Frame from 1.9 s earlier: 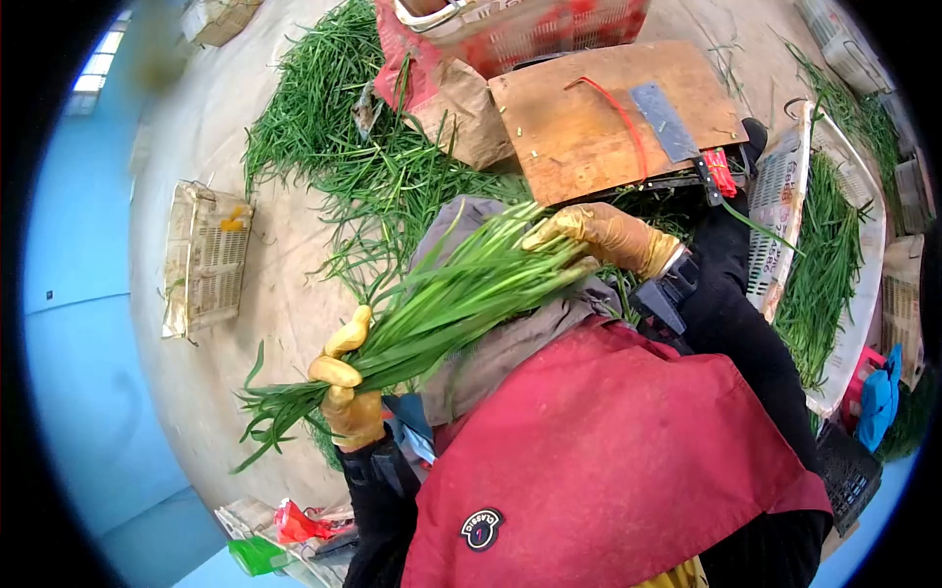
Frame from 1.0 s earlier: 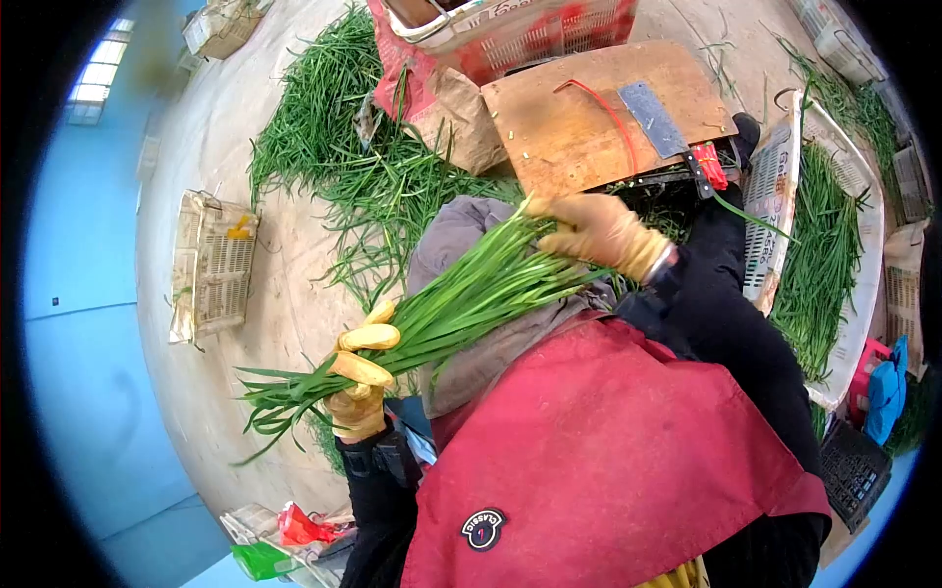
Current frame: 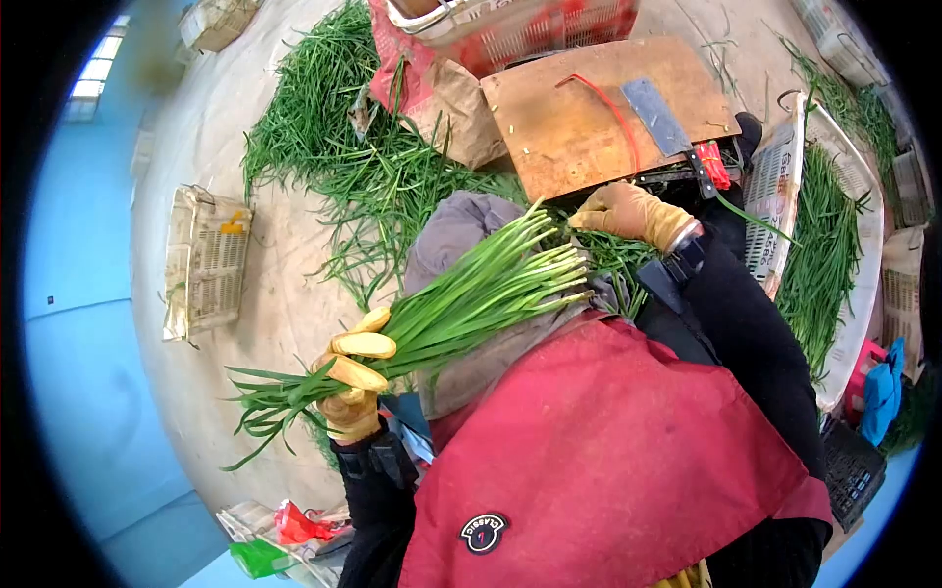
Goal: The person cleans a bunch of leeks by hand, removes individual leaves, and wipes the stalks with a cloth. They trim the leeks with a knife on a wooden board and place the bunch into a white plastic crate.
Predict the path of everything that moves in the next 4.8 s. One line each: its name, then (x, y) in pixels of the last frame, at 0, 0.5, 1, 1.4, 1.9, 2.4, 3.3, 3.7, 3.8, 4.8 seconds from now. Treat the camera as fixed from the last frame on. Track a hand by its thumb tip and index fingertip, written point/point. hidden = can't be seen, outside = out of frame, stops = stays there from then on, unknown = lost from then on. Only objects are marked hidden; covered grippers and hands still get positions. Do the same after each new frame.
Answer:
left hand: (346, 401)/(376, 384) (363, 410)/(401, 395) (370, 397)/(404, 386) (348, 396)/(400, 386) (358, 400)/(403, 383) (367, 390)/(387, 375) (376, 388)/(385, 373) (373, 372)/(378, 347) (370, 364)/(371, 336) (352, 335)/(349, 311)
right hand: (574, 227)/(583, 225) (514, 242)/(516, 244) (529, 249)/(524, 243) (567, 221)/(558, 216) (537, 239)/(518, 200) (582, 216)/(559, 162) (611, 222)/(615, 223) (586, 270)/(584, 264) (592, 257)/(593, 254) (558, 266)/(548, 250)

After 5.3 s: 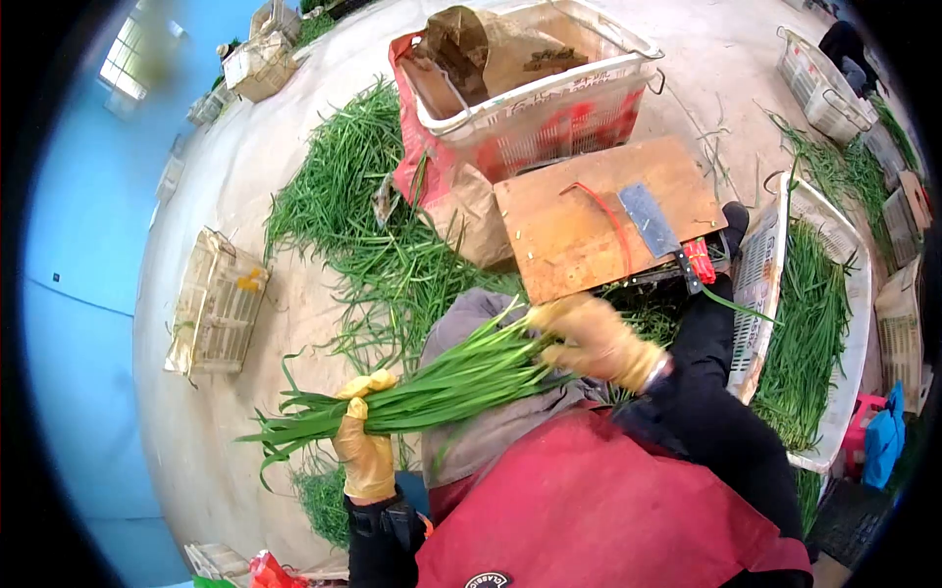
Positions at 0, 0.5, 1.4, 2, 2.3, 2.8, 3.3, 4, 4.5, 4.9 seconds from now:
bunch of green leeks: (427, 391) (429, 392) (438, 377) (443, 373) (440, 374) (440, 378) stops
right hand: (550, 350)/(545, 326) (610, 347)/(602, 329) (555, 337)/(540, 334) (605, 328)/(595, 328) (556, 329)/(556, 343) (563, 346)/(579, 373) (588, 312)/(579, 309) (526, 338)/(516, 318) (611, 292)/(616, 294) (583, 342)/(571, 295)

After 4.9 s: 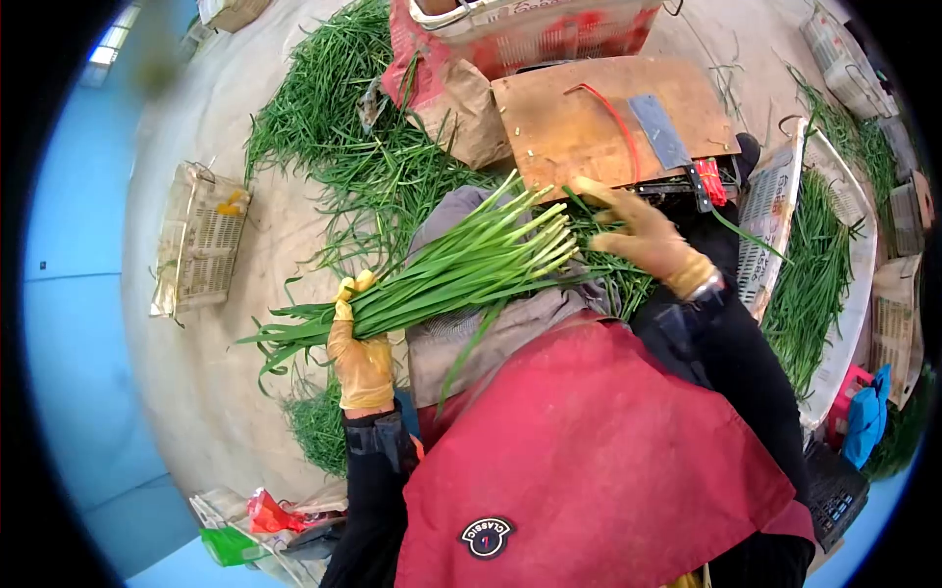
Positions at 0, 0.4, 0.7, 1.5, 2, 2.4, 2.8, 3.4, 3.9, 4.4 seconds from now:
bunch of green leeks: (431, 285) (406, 289) (393, 297) (373, 323) (375, 337) (377, 328) (374, 327) (280, 215) (494, 297) (483, 324)
grey cloth: (489, 312) (489, 312) (489, 312) (489, 312) (501, 280) (506, 267) (497, 274) (484, 271) stops
single leek leaf: (542, 284) (536, 281) (542, 290) (528, 264) hidden hidden hidden hidden hidden hidden
left hand: (340, 302)/(348, 281) (314, 318)/(318, 298) (299, 326)/(302, 305) (282, 340)/(280, 312) (308, 369)/(305, 342) (289, 369)/(289, 342) (275, 353)/(275, 328) (152, 228)/(161, 156) (424, 383)/(422, 345) (449, 421)/(442, 370)
right hand: (593, 243)/(581, 190) (595, 243)/(584, 235) (601, 293)/(586, 283) (563, 295)/(555, 279) (489, 241)/(466, 218) (540, 238)/(529, 228) (560, 293)/(558, 280) (589, 300)/(553, 271) (630, 190)/(565, 167) (556, 204)/(531, 200)

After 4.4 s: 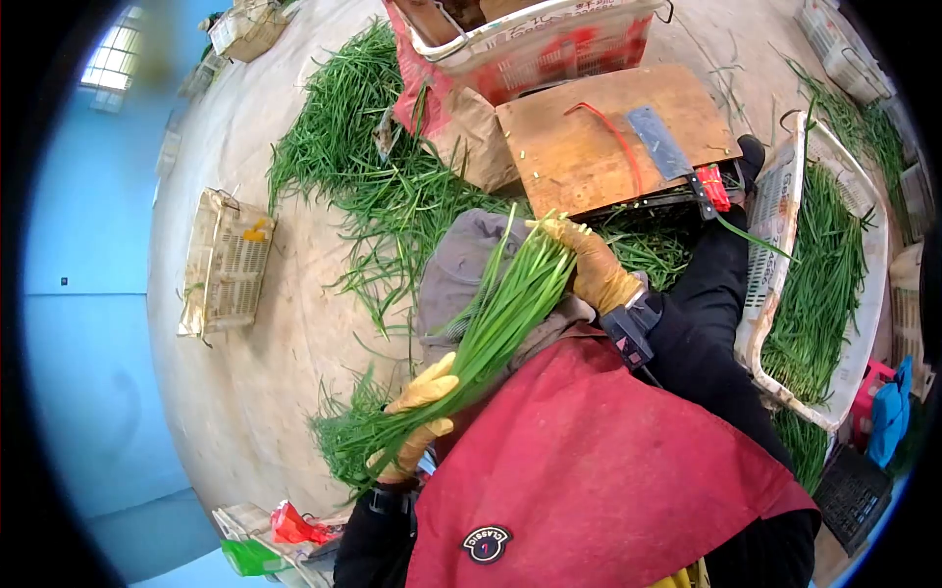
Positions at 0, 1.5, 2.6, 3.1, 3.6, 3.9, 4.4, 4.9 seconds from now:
bunch of green leeks: (486, 338) (482, 278) (492, 275) (465, 296) (467, 333) (465, 338) (450, 364) (460, 348)
grey cloth: (474, 287) (474, 287) (474, 287) (474, 287) (518, 265) (486, 257) (475, 258) (479, 262)
left hand: (454, 426)/(449, 381) (503, 295)/(524, 249) (494, 311)/(527, 262) (458, 332)/(496, 299) (474, 346)/(495, 330) (480, 354)/(496, 336) (475, 350)/(489, 342) (480, 356)/(490, 346)
right hand: (552, 224)/(531, 221) (578, 193)/(540, 186) (562, 218)/(556, 219) (606, 247)/(587, 218) (571, 251)/(567, 246) (509, 286)/(504, 273) (482, 319)/(469, 313) (503, 289)/(498, 285)

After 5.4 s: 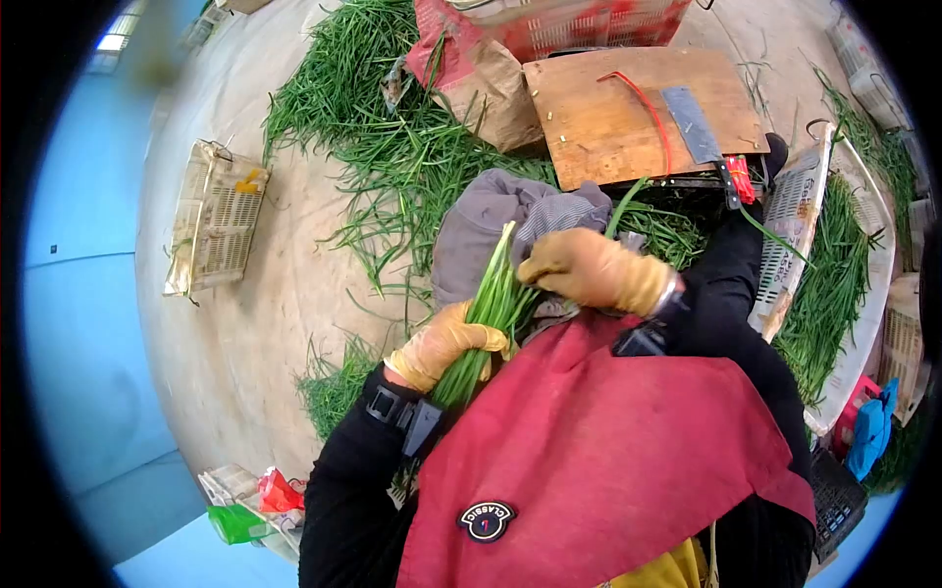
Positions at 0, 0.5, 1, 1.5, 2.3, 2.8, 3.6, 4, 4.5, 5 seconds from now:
bunch of green leeks: (483, 320) (465, 288) (519, 258) (524, 269) (498, 274) (493, 278) (498, 284) (497, 290) (497, 296) (492, 305)
grey cloth: (512, 228) (529, 245) (569, 267) (569, 267) (569, 267) (569, 267) (569, 267) (569, 267) (569, 267) (545, 244)
left hand: (503, 337)/(515, 325) (461, 327)/(497, 297) (513, 302)/(562, 266) (520, 309)/(558, 273) (490, 313)/(532, 277) (494, 315)/(526, 274) (497, 323)/(526, 292) (495, 326)/(523, 298) (499, 332)/(520, 304) (485, 333)/(514, 312)
right hand: (543, 284)/(531, 278) (582, 263)/(571, 258) (599, 196)/(575, 188) (587, 251)/(582, 244) (660, 188)/(653, 189) (625, 226)/(608, 189) (568, 224)/(561, 219) (576, 229)/(569, 220) (597, 213)/(595, 213) (603, 258)/(603, 234)

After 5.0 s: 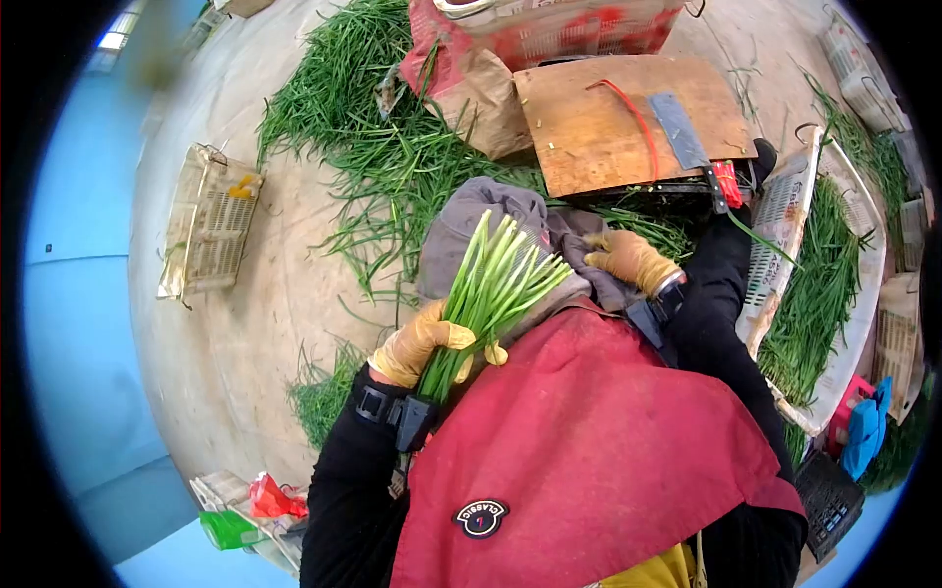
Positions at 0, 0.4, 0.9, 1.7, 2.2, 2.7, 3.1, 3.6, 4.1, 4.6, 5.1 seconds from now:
bunch of green leeks: (478, 306) (472, 320) (474, 312) (460, 278) (532, 298) (550, 335) (555, 354) (535, 328) (600, 326) (663, 245) (671, 261)
grey cloth: (530, 247) (516, 222) (523, 236) (545, 273) (510, 271) stops
left hand: (471, 333)/(501, 313) (482, 333)/(498, 326) (477, 332)/(491, 323) (459, 309)/(494, 271) (525, 345)/(550, 320) (544, 379)/(558, 355) (548, 398)/(565, 368) (524, 369)/(550, 337) (604, 332)/(625, 309) (441, 284)/(449, 251) (595, 312)/(590, 322)
right hand: (590, 262)/(590, 239) (524, 290)/(513, 279) (553, 270)/(543, 261) (591, 249)/(589, 237) (645, 163)/(627, 150) (590, 284)/(547, 226) (588, 319)/(547, 235) (638, 274)/(624, 230) (707, 226)/(667, 210) (841, 227)/(832, 202) (848, 239)/(839, 212)

